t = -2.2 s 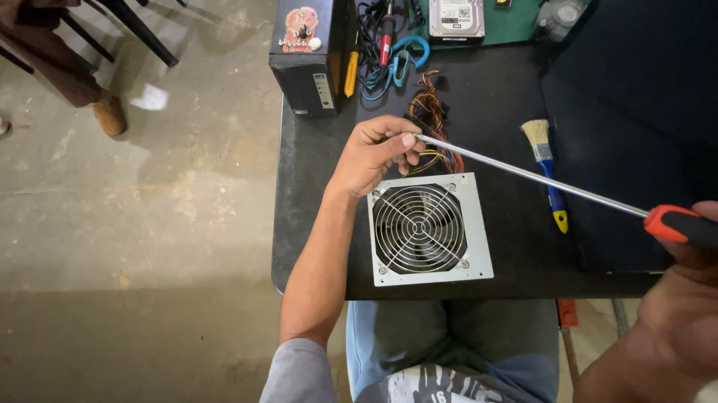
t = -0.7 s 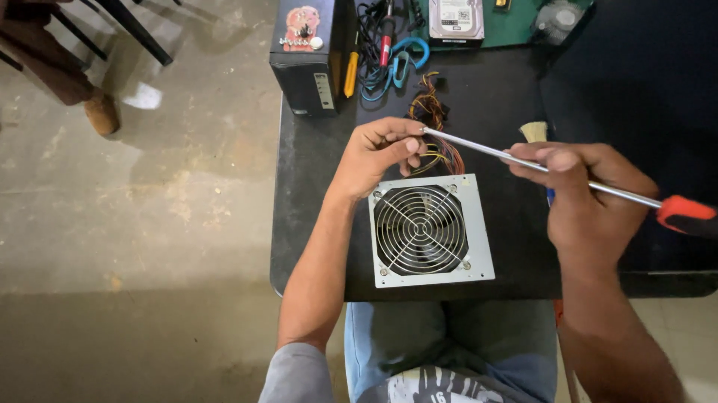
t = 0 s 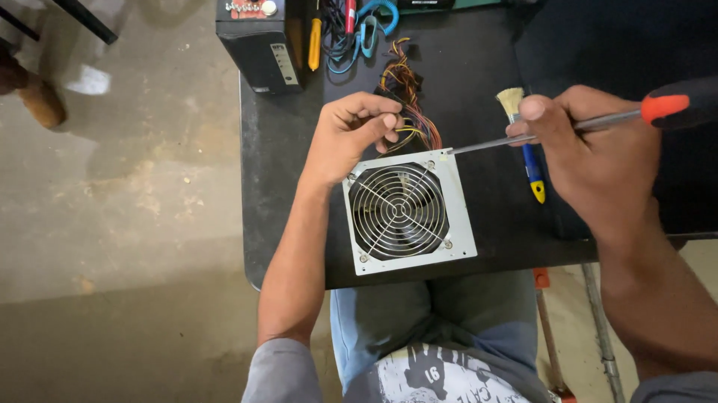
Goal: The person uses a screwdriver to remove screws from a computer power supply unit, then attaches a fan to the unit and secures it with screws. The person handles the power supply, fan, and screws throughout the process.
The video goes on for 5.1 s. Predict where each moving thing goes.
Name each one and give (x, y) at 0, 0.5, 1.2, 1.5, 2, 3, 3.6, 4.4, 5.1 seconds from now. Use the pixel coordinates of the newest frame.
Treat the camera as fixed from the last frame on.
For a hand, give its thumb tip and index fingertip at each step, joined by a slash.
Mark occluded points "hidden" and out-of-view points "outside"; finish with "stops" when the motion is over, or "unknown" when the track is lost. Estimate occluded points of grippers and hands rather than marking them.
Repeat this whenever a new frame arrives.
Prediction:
long screwdriver with black and orange handle: (619, 116) (573, 98) (509, 39) (491, 79) (511, 76) (511, 79) (497, 79) (520, 63) (624, 50)
right hand: (527, 97)/(527, 129) (488, 93)/(504, 123) (495, 74)/(466, 64) (469, 100)/(458, 100) (482, 96)/(471, 94) (468, 114)/(451, 88) (457, 116)/(472, 106) (453, 113)/(458, 102) (491, 82)/(500, 79)

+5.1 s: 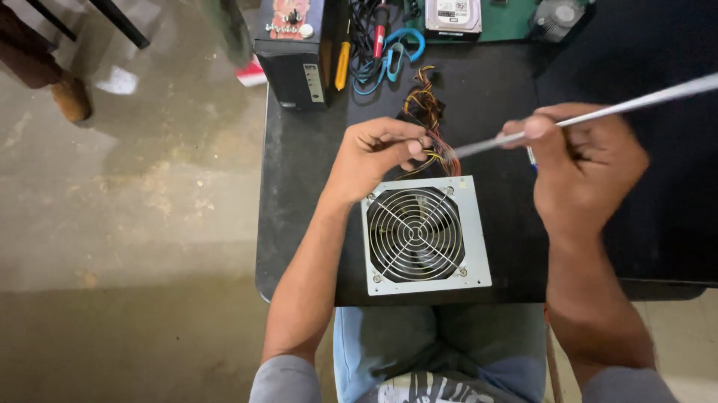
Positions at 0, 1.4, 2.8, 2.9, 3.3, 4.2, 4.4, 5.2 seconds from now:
long screwdriver with black and orange handle: (662, 96) (591, 93) (405, 97) (401, 101) (396, 98) (395, 118) (391, 123) (400, 114)
small silver screw: hidden (383, 138) (373, 185) (372, 186) hidden hidden hidden (370, 184)
left hand: (419, 147)/(424, 136) (382, 149)/(381, 139) (360, 181)/(364, 186) (364, 182)/(364, 185) (389, 174)/(385, 177) (388, 174)/(382, 171) (383, 178)/(391, 168) (313, 117)/(315, 112)
right hand: (526, 115)/(534, 114) (456, 110)/(469, 102) (375, 150)/(378, 147) (371, 153)/(378, 146) (381, 145)/(374, 136) (379, 152)/(377, 134) (385, 155)/(382, 141) (379, 151)/(361, 122)

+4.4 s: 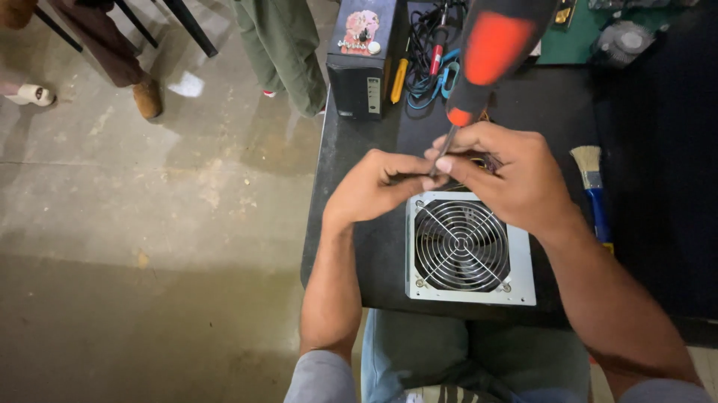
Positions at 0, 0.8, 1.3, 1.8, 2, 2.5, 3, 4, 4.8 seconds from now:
long screwdriver with black and orange handle: (451, 134) (461, 127) (458, 129) (458, 132) (542, 72) (653, 124) outside outside outside
small silver screw: hidden hidden hidden hidden hidden (406, 247) (500, 262) (501, 259) (518, 268)
left hand: (435, 186)/(444, 178) (374, 125)/(377, 120) (356, 9)/(366, 3) outside outside (403, 250)/(406, 257) (494, 265)/(498, 269) (497, 264)/(501, 267) (512, 272)/(514, 278)
right hand: (441, 163)/(440, 151) (437, 160)/(422, 131) (446, 155)/(430, 141) (451, 154)/(440, 145) (526, 132)/(517, 125) (626, 177)/(612, 164) (695, 200)/outside (682, 237)/(715, 207) (711, 247)/outside

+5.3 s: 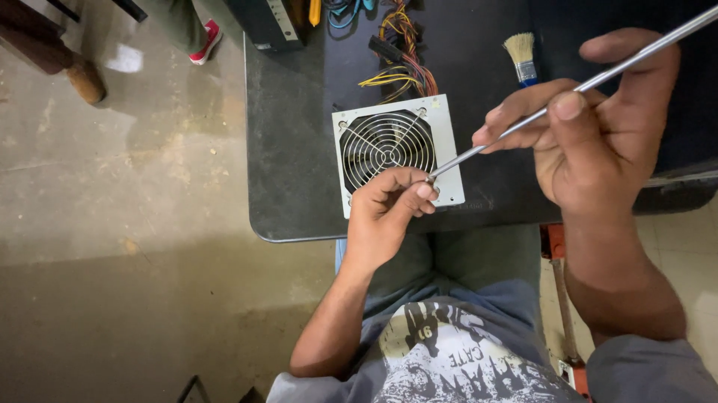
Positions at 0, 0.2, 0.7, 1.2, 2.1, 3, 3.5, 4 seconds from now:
long screwdriver with black and orange handle: (651, 49) (651, 49) (621, 63) (576, 82) (567, 67) (617, 81) (612, 85) (604, 82)
small silver screw: (431, 177) (432, 179) (440, 190) (451, 198) (452, 197) (457, 198) (453, 197) (448, 196)
left hand: (425, 185)/(431, 191) (426, 186)/(432, 193) (435, 191)/(436, 191) (447, 195)/(442, 195) (426, 188)/(443, 183) (452, 198)/(449, 196) (448, 194)/(449, 195) (444, 202)/(445, 190)
right hand: (563, 101)/(582, 61) (563, 105)/(582, 61) (524, 125)/(544, 90) (510, 144)/(515, 111) (505, 126)/(514, 94) (539, 134)/(555, 107) (540, 132)/(558, 104) (519, 135)/(541, 109)

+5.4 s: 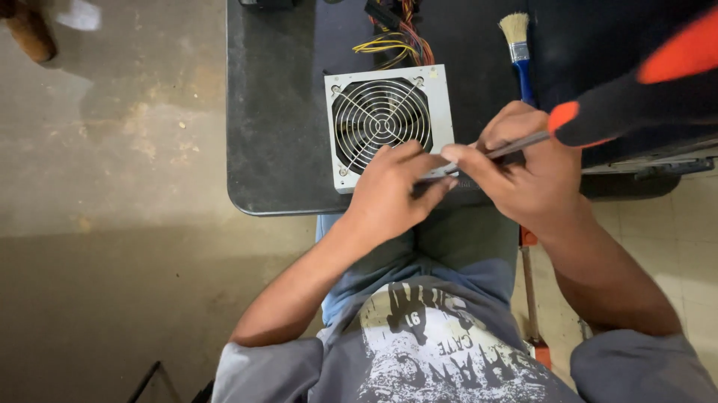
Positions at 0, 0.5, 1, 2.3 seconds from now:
long screwdriver with black and orange handle: (536, 138) (516, 104) (553, 112) (506, 106)
right hand: (452, 149)/(489, 152) (479, 141)/(473, 132) (485, 140)/(472, 112) (476, 146)/(453, 140)

